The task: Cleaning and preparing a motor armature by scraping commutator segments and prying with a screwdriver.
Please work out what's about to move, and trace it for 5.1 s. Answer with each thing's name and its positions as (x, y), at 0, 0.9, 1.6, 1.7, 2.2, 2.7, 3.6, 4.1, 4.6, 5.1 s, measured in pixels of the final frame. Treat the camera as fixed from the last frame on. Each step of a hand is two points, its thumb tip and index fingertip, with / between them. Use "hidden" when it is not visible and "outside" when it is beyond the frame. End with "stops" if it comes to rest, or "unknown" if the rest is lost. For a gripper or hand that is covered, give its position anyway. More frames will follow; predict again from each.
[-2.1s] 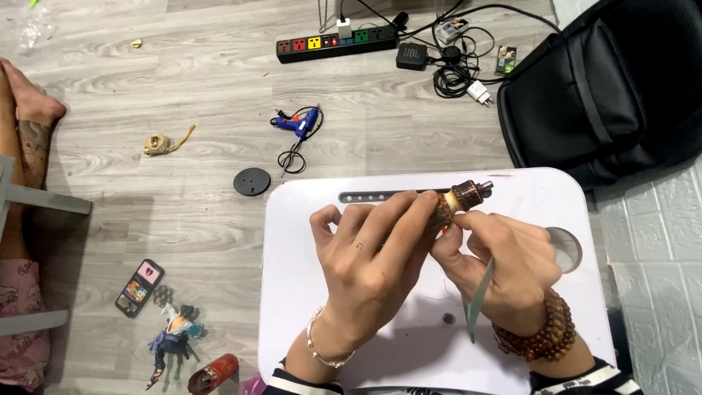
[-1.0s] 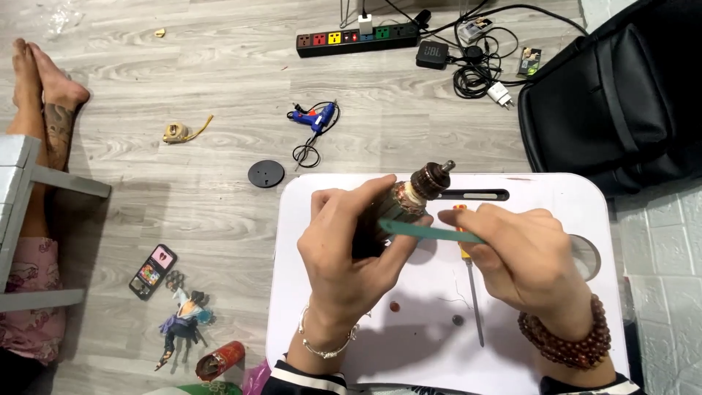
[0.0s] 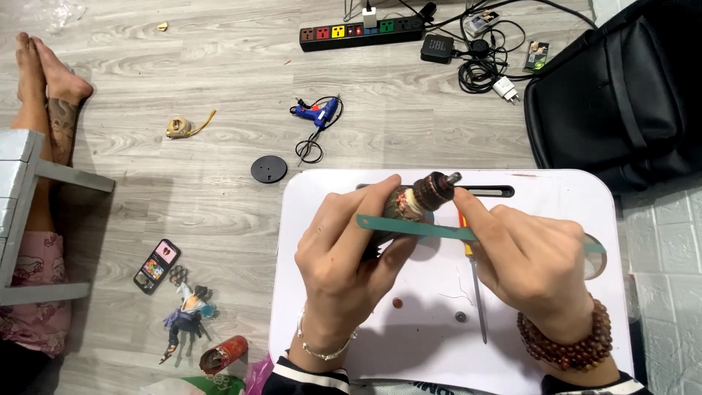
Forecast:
motor armature with black fan: (386, 221) (358, 209) (387, 217) (381, 215) (380, 216) (368, 220) (413, 219) (417, 221) (416, 221) (424, 222)
green hacksaw blade: (474, 235) (470, 220) (459, 225) (460, 223) (462, 225) (484, 230) (528, 241) (529, 238) (531, 234) (541, 226)
left hand: (424, 232)/(398, 182) (400, 218)/(368, 168) (420, 230)/(400, 178) (416, 229)/(394, 177) (415, 227)/(390, 175) (410, 228)/(378, 176) (429, 229)/(422, 182) (432, 230)/(424, 183) (431, 230)/(424, 184) (438, 228)/(429, 185)
right hand: (462, 219)/(461, 187) (460, 213)/(460, 203) (457, 220)/(453, 208) (455, 217)/(451, 205) (460, 220)/(452, 208) (470, 224)/(462, 211) (444, 232)/(459, 217) (450, 233)/(464, 221) stops

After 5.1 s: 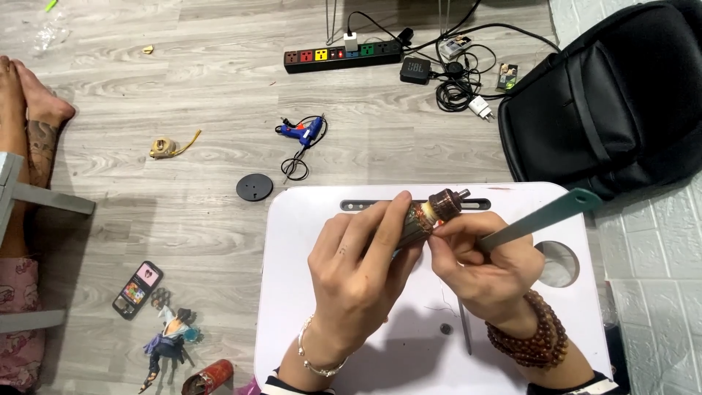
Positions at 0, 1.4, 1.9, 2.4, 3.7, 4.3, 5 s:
motor armature with black fan: (403, 230) (410, 229) (334, 225) (317, 234) (397, 216) (406, 217) (411, 222)
green hacksaw blade: (511, 232) (475, 283) (580, 181) (467, 195) (499, 226) (499, 266) (513, 267)
left hand: (417, 236)/(405, 195) (426, 230)/(420, 196) (370, 223)/(332, 184) (352, 243)/(330, 188) (421, 211)/(413, 184) (426, 206)/(413, 185) (430, 211)/(422, 190)
right hand: (434, 241)/(444, 229) (436, 231)/(450, 226) (499, 198)/(511, 187) (446, 233)/(457, 185) (437, 225)/(446, 215) (444, 221)/(458, 223) (441, 231)/(457, 222)

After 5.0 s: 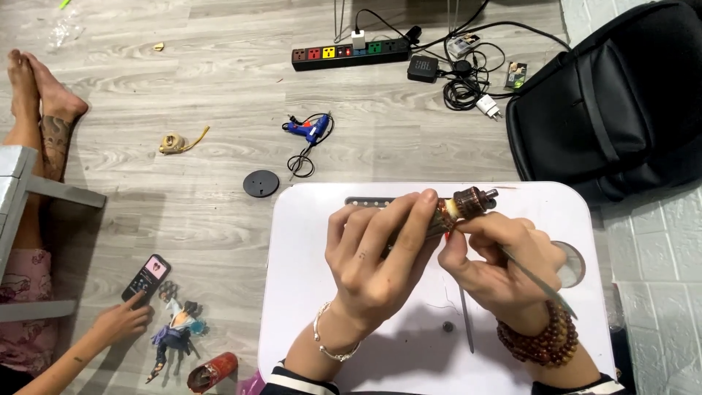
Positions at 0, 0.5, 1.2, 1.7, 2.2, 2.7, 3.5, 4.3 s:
motor armature with black fan: (419, 222) (422, 217) (358, 186) (361, 196) (387, 225) (401, 264) (381, 266) (376, 273)
green hacksaw blade: (523, 269) (472, 290) (466, 203) (469, 229) (470, 215) (479, 226) (499, 236) (496, 269)
left hand: (439, 211)/(431, 190) (441, 214)/(438, 188) (386, 183)/(365, 147) (393, 196)/(374, 156) (398, 241)/(410, 196) (381, 236)/(442, 259) (369, 273)/(421, 261) (383, 307)/(421, 273)
right hand: (449, 231)/(466, 223) (438, 223)/(457, 219) (471, 204)/(456, 174) (467, 216)/(447, 194) (468, 220)/(459, 201) (474, 225)/(461, 208) (483, 232)/(473, 211) (475, 290)/(471, 239)

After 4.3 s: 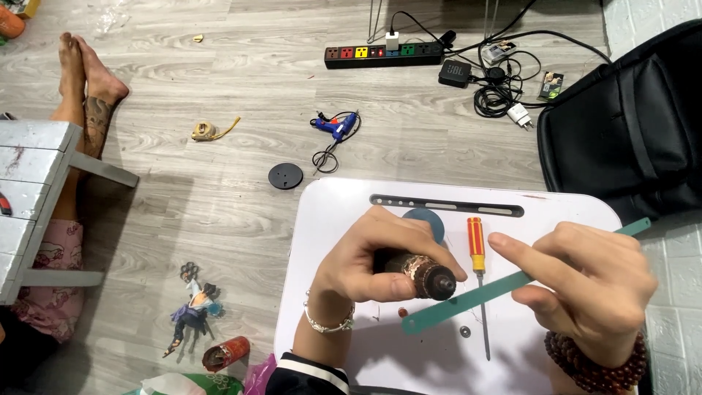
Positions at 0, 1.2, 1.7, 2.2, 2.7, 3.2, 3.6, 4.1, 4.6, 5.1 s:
motor armature with black fan: (406, 268) (405, 272) (402, 265) (402, 260) (408, 260) (411, 252) (410, 250) (396, 232) (400, 260) (376, 266)
green hacksaw blade: (526, 275) (531, 276) (529, 273) (526, 269) (523, 265) (520, 249) (509, 246) (628, 194) (579, 200) (484, 216)
left hand: (412, 301)/(450, 271) (418, 306)/(455, 265) (420, 302)/(452, 255) (413, 288)/(447, 250) (413, 282)/(451, 256) (417, 275)/(451, 238) (455, 276)/(450, 225) (438, 239)/(417, 183) (382, 231)/(454, 228) (349, 216)/(409, 253)
right hand: (504, 294)/(501, 244) (505, 293)/(503, 244) (503, 288)/(503, 240) (501, 286)/(504, 237) (496, 283)/(499, 234) (500, 255)/(504, 214) (483, 251)/(497, 216) (619, 212)/(581, 205) (573, 212)/(564, 186) (499, 237)/(489, 210)

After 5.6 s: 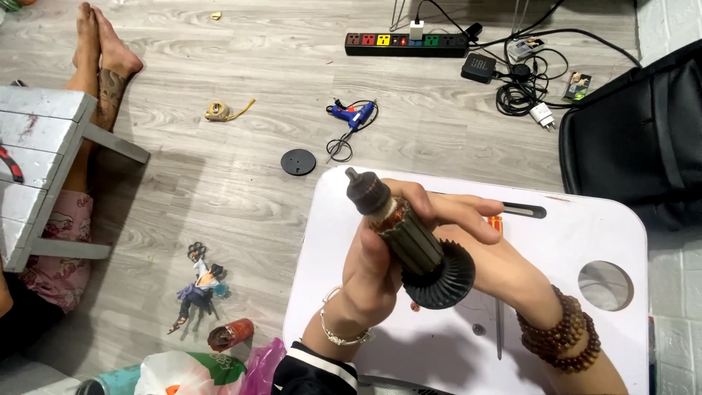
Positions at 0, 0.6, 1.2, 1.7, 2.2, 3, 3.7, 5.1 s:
motor armature with black fan: (414, 241) (425, 247) (456, 253) (461, 253) (426, 259) (441, 267) (472, 240) (467, 239)
left hand: (371, 232)/(432, 213) (396, 252)/(447, 219) (460, 274)/(492, 233) (476, 271)/(490, 229) (462, 248)/(454, 263) (490, 252)/(454, 289) (470, 259)/(484, 216) (482, 227)/(481, 224)
right hand: (408, 245)/(404, 267) (435, 261)/(419, 242) (480, 340)/(432, 268) (455, 305)/(451, 242) (434, 322)/(431, 260) (408, 281)/(430, 276) (481, 252)/(514, 211) (463, 282)/(492, 210)

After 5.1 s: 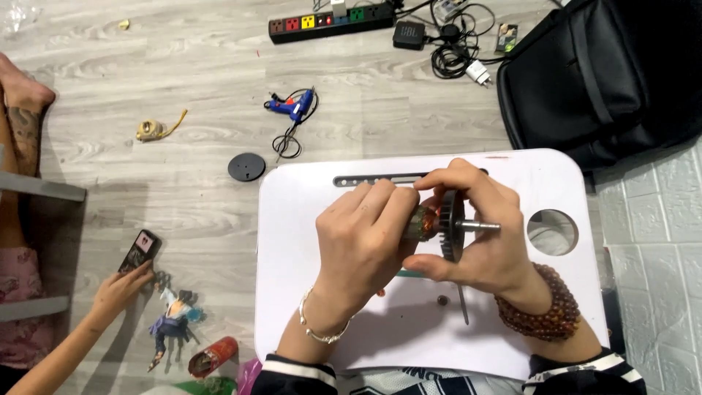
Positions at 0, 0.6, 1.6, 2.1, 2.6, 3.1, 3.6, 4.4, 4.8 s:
motor armature with black fan: (399, 223) (390, 230) (425, 290) (328, 264) (298, 264) (310, 274) (309, 280) (319, 280) (324, 280)
red and yellow screwdriver: (455, 252) (455, 252) (455, 252) (455, 252) (444, 235) (465, 216) (347, 289) (350, 294) (349, 295)
left hand: (414, 207)/(410, 205) (420, 196)/(400, 215) (444, 320)/(424, 288) (329, 255)/(336, 261) (305, 244)/(310, 256) (323, 261)/(324, 267) (319, 265)/(313, 245) (344, 259)/(330, 247) (352, 265)/(338, 247)
right hand: (401, 267)/(419, 187) (405, 281)/(428, 195) (492, 273)/(416, 231) (403, 268)/(371, 262) (446, 243)/(459, 253) (467, 219)/(468, 215) (356, 303)/(342, 282) stops

